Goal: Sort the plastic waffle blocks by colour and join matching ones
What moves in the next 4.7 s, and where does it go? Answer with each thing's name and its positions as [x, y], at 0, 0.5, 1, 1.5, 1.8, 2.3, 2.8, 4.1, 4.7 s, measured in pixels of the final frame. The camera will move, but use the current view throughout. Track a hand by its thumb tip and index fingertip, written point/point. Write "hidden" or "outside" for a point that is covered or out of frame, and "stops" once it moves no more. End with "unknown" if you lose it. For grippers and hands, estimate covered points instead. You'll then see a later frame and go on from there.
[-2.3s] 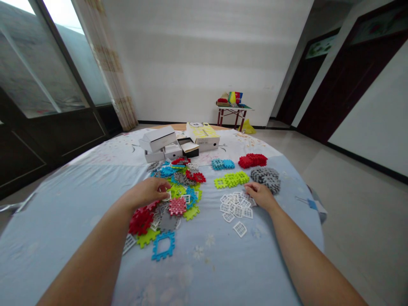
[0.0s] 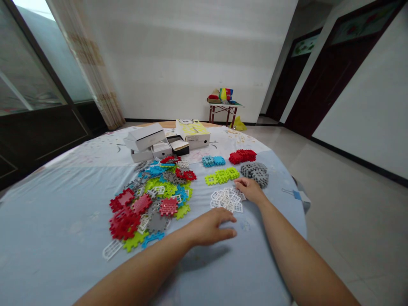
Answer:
white lattice window piece: [228, 222] [229, 210] hidden hidden hidden hidden hidden hidden hidden
white lattice window piece: [159, 190] [159, 190] [159, 190] [158, 191] [159, 190] [157, 188] [207, 199] hidden hidden
red square waffle block: [169, 207] [169, 207] [169, 207] [169, 207] [169, 207] [169, 207] [169, 207] [170, 205] [193, 190]
left hand: [237, 236]/[239, 224] [165, 185]/[164, 181] [162, 196]/[163, 187] [162, 196]/[162, 186] [160, 192]/[160, 186] [160, 184]/[159, 185] [210, 198]/[208, 196] [170, 217]/[174, 200] [193, 198]/[195, 182]

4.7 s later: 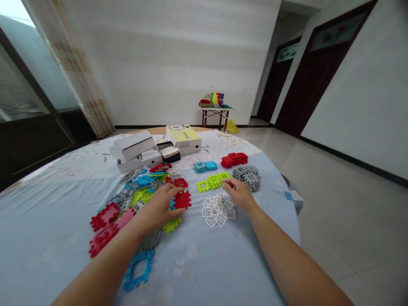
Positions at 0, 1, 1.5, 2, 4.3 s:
red square waffle block: [182, 200] [244, 151] [241, 155] hidden hidden
red round waffle block: [180, 183] [180, 183] [180, 183] [180, 183] [230, 157]
left hand: [184, 209]/[185, 190] [162, 187]/[158, 173] unknown
right hand: [224, 185]/[220, 183] [249, 150]/[248, 148] [247, 152]/[245, 150] [229, 151]/[226, 150] [234, 157]/[230, 153]

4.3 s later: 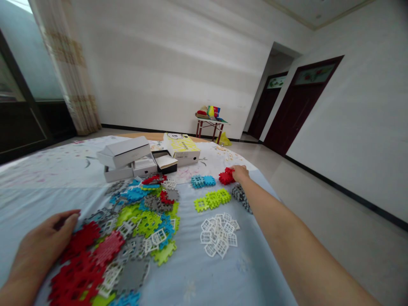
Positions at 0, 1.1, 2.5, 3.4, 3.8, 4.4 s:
red open-centre waffle block: [166, 197] [166, 197] [166, 204] [166, 211] [189, 188] [224, 175]
right hand: [233, 173]/[229, 170] [223, 179]/[223, 174] [169, 205]/[159, 202] [159, 225]/[162, 210] [188, 198]/[185, 179] [223, 177]/[222, 167]

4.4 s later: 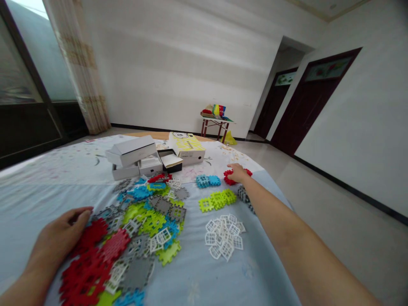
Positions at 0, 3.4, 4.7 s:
right hand: [229, 176]/[227, 166] [224, 174]/[227, 171] [237, 172]/[235, 171]

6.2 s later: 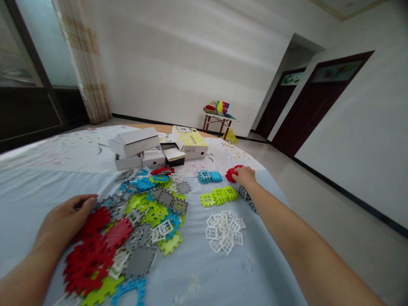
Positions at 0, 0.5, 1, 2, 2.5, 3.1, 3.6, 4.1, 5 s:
grey waffle block: [178, 207] [178, 207] [184, 204] [212, 188] [265, 185] [259, 186] [263, 190] stops
right hand: [234, 175]/[236, 174] [190, 210]/[186, 200] [189, 200]/[185, 198] [212, 198]/[215, 184] [263, 186]/[267, 182] [263, 183]/[264, 180] [198, 208]/[195, 204] [178, 222]/[174, 210] [171, 235]/[177, 213]

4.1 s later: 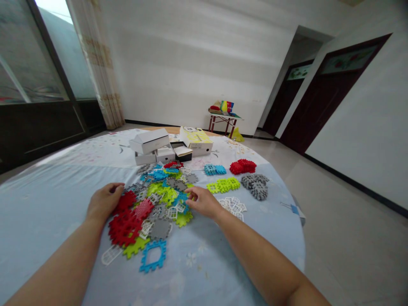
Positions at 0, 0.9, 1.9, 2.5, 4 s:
blue waffle block: [182, 200] [184, 200] [209, 168] stops
white lattice window piece: [180, 207] [180, 207] [180, 207] [185, 194] hidden
left hand: [124, 186]/[124, 186] [124, 186]/[123, 186] [124, 186]/[124, 186] [124, 186]/[124, 186] [181, 215]/[180, 210]
right hand: [188, 202]/[184, 194] [182, 212]/[187, 197] [206, 169]/[210, 166] [187, 195]/[185, 188] [235, 191]/[232, 191]

